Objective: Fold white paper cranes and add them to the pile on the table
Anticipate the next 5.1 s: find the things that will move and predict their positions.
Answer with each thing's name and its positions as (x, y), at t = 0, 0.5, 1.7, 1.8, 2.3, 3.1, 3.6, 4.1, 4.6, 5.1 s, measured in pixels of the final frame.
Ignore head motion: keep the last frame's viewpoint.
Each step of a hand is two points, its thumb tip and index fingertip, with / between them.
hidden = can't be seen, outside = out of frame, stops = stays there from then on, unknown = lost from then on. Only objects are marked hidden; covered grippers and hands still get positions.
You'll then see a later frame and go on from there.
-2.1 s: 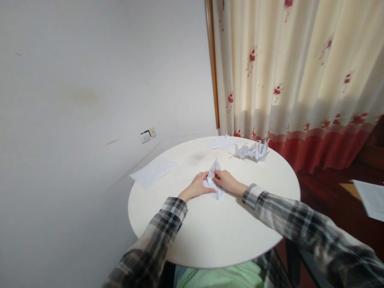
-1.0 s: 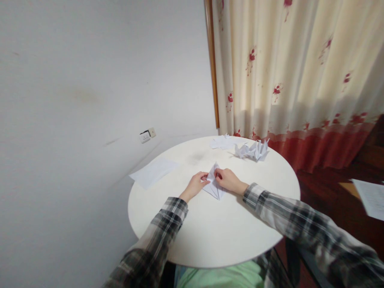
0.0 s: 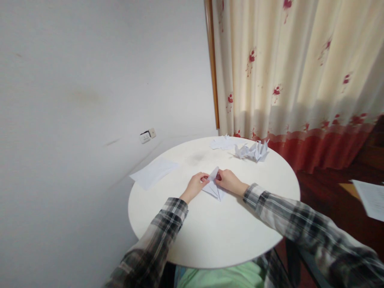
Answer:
right hand: (217, 180)/(216, 177) (217, 180)/(217, 180) (214, 179)/(215, 182) stops

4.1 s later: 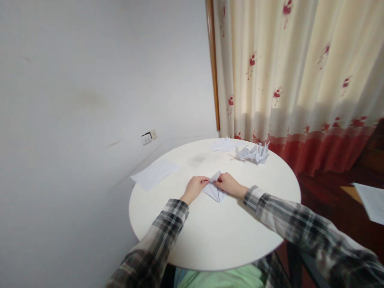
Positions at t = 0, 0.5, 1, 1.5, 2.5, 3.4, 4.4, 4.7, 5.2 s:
right hand: (216, 183)/(216, 185) (215, 184)/(218, 187) (215, 184)/(216, 186) (214, 183)/(217, 187) (216, 176)/(215, 172) (218, 187)/(212, 178) stops

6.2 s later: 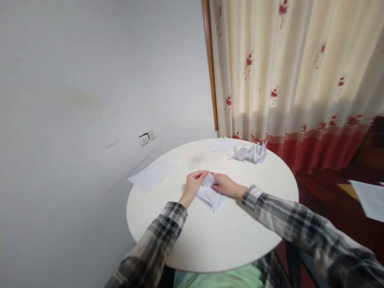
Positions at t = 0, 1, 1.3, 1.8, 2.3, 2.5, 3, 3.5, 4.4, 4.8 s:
left hand: (207, 173)/(209, 173) (207, 172)/(207, 179) (211, 177)/(212, 177) (209, 182)/(212, 182) (210, 180)/(210, 179) (210, 182)/(209, 181) (211, 180)/(210, 180) (212, 179)/(211, 179) (214, 177)/(214, 177) (212, 175)/(211, 175)

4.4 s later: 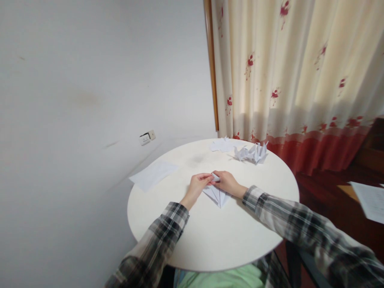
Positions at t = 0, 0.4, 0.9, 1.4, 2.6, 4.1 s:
partly folded white origami paper: (217, 191) (217, 191) (217, 191) (212, 187) (211, 185) (214, 192)
left hand: (214, 177)/(214, 177) (212, 175)/(212, 174) (213, 184)/(214, 180) (205, 183)/(206, 185) (203, 184)/(207, 181) (217, 191)/(217, 182)
right hand: (212, 183)/(212, 178) (214, 183)/(212, 178) (212, 184)/(211, 179) (217, 182)/(212, 176) (218, 179)/(213, 170) (212, 181)/(209, 178)

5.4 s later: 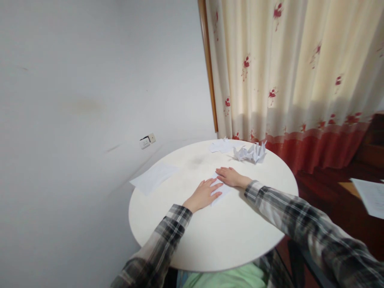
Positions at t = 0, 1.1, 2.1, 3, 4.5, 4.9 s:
partly folded white origami paper: (220, 189) (221, 187) (221, 187) (221, 188) (209, 173) (213, 174)
right hand: (218, 177)/(215, 172) (218, 177)/(215, 172) (218, 176)/(215, 172) (219, 175)/(218, 172) (225, 165)/(225, 164) (220, 167)/(215, 176)

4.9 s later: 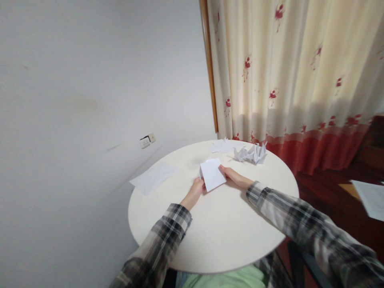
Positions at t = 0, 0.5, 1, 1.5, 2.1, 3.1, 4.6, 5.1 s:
partly folded white origami paper: (212, 174) (213, 175) (213, 179) (214, 184) (214, 180) stops
left hand: (209, 175)/(213, 175) (199, 170)/(212, 173) (208, 177)/(206, 166) (221, 198)/(216, 180) (218, 189)/(218, 181) (211, 178)/(208, 186) (221, 192)/(219, 180) (220, 189)/(215, 181)
right hand: (220, 167)/(214, 176) (219, 174)/(221, 174) (218, 176)/(218, 173) (218, 180)/(213, 174) (215, 181)/(211, 179) (216, 178)/(213, 179) (218, 179)/(216, 177) (218, 175)/(217, 174)

